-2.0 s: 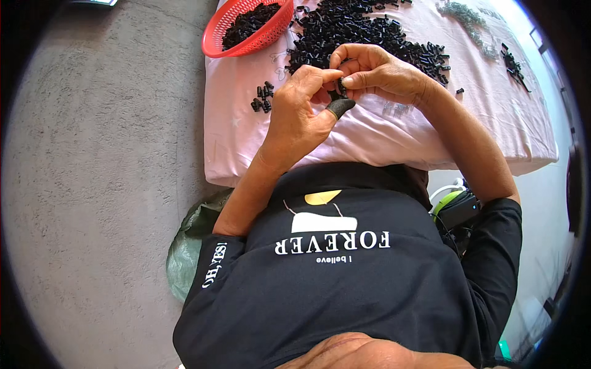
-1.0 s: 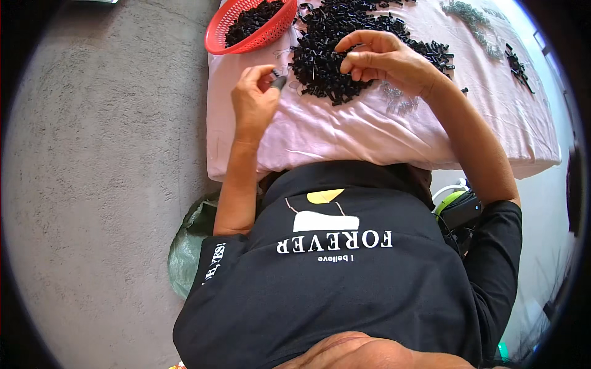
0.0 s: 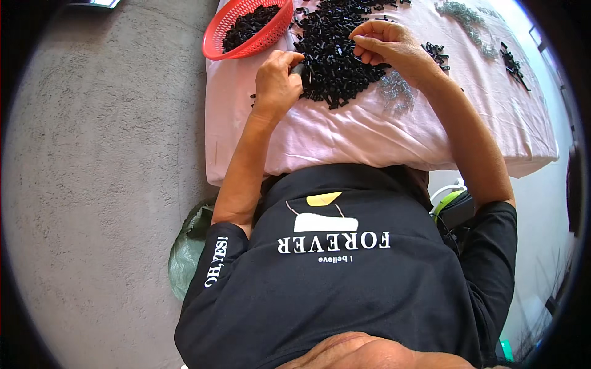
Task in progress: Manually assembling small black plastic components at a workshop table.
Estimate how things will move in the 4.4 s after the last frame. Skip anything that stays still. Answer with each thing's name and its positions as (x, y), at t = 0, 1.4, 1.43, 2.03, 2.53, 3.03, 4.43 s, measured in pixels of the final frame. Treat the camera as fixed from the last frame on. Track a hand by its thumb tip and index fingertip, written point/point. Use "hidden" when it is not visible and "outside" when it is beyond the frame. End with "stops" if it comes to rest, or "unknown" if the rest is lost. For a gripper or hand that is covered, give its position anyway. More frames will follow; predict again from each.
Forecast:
small black plastic clip: (352, 39) (351, 45) (352, 45) (348, 51) (345, 63) (344, 71) (343, 70)
left hand: (291, 73)/(301, 60) (367, 105)/(383, 100) (368, 106)/(384, 101) (346, 92)/(353, 82) (325, 80)/(334, 67) (329, 81)/(334, 72) (312, 97)/(323, 81)
right hand: (356, 37)/(352, 39) (356, 41)/(351, 38) (356, 42)/(351, 38) (354, 47)/(349, 45) (349, 58)/(343, 56) (349, 66)/(343, 65) (347, 66)/(343, 63)

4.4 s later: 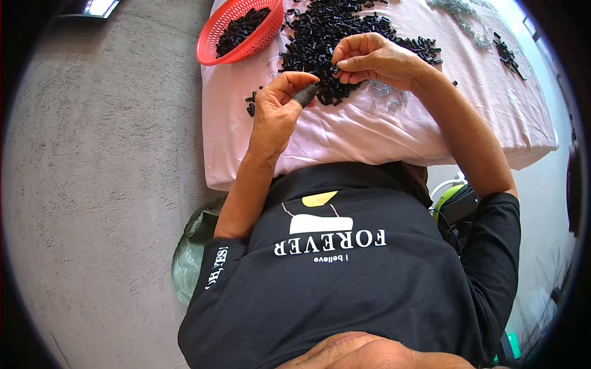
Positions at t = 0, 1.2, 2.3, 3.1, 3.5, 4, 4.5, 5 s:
small black plastic clip: (335, 69) (333, 76) (332, 82) (332, 86) (332, 87) (247, 90) hidden hidden
left hand: (305, 97)/(315, 81) (318, 97)/(326, 84) (333, 96)/(325, 81) (324, 99)/(333, 77) (330, 97)/(333, 79) (252, 92)/(249, 85) (271, 82)/(276, 71) (319, 65)/(325, 55)
right hand: (339, 64)/(335, 62) (338, 71)/(334, 68) (336, 77)/(330, 73) (335, 79)/(329, 76) (336, 82)/(332, 79) (342, 41)/(333, 41) (351, 33)/(342, 34) (349, 35)/(343, 35)

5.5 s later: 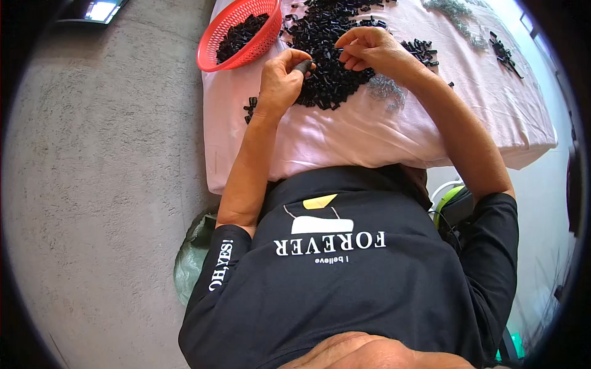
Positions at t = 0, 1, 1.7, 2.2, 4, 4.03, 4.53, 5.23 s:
small black plastic clip: hidden (330, 63) (348, 49) (354, 40) (391, 14) (392, 14) (379, 22) (360, 42)
left hand: (301, 66)/(311, 60) (318, 71)/(323, 58) (323, 65)/(319, 49) (327, 32)/(332, 22) (356, 65)/(363, 37) (358, 66)/(364, 37) (343, 62)/(344, 50) (332, 25)/(341, 19)
right hand: (343, 46)/(336, 48) (338, 65)/(332, 61) (349, 48)/(349, 49) (355, 38)/(353, 40) (396, 14)/(392, 13) (396, 13)/(393, 13) (382, 24)/(380, 23) (367, 43)/(366, 37)

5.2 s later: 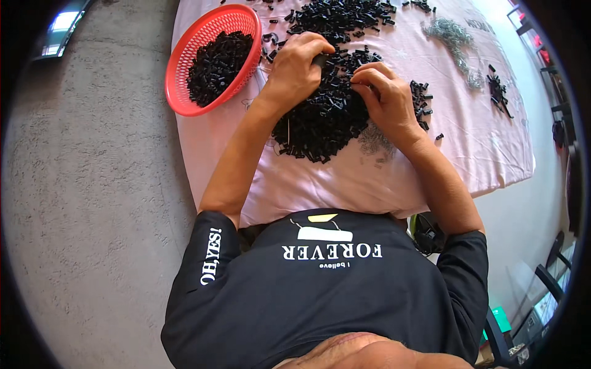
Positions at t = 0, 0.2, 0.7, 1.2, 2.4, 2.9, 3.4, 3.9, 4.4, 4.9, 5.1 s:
small black plastic clip: (352, 84) (351, 83) (350, 85) (357, 77) (340, 93) (344, 89) (357, 71) (345, 84) (332, 114) (330, 120) (329, 123)
left hand: (319, 56)/(330, 49) (325, 56)/(335, 48) (317, 91)/(334, 84) (294, 109)/(321, 92) (315, 118)/(323, 101) (331, 110)/(334, 94) (343, 163)/(359, 159) (333, 145)/(345, 139) (311, 128)/(317, 116) (311, 136)/(316, 126) (314, 138)/(320, 129)
right hand: (359, 85)/(359, 79) (358, 84)/(358, 78) (356, 85)/(357, 81) (363, 78)/(360, 73) (348, 92)/(341, 89) (348, 91)/(344, 87) (362, 68)/(353, 73) (348, 85)/(342, 93) (342, 112)/(331, 109) (338, 115)/(327, 114) (338, 120)/(326, 118)

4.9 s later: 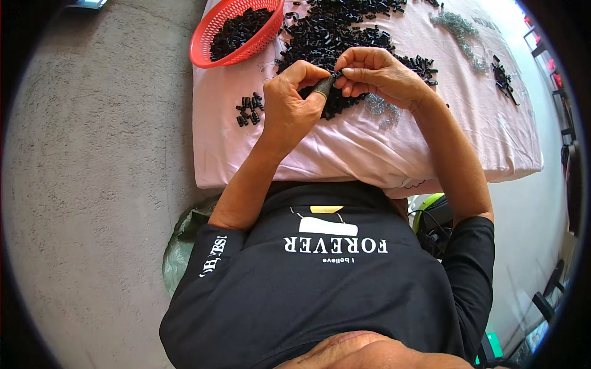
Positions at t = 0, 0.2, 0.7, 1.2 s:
left hand: (319, 87)/(325, 77) (321, 89)/(328, 81) (327, 89)/(332, 80) (319, 120)/(324, 114)

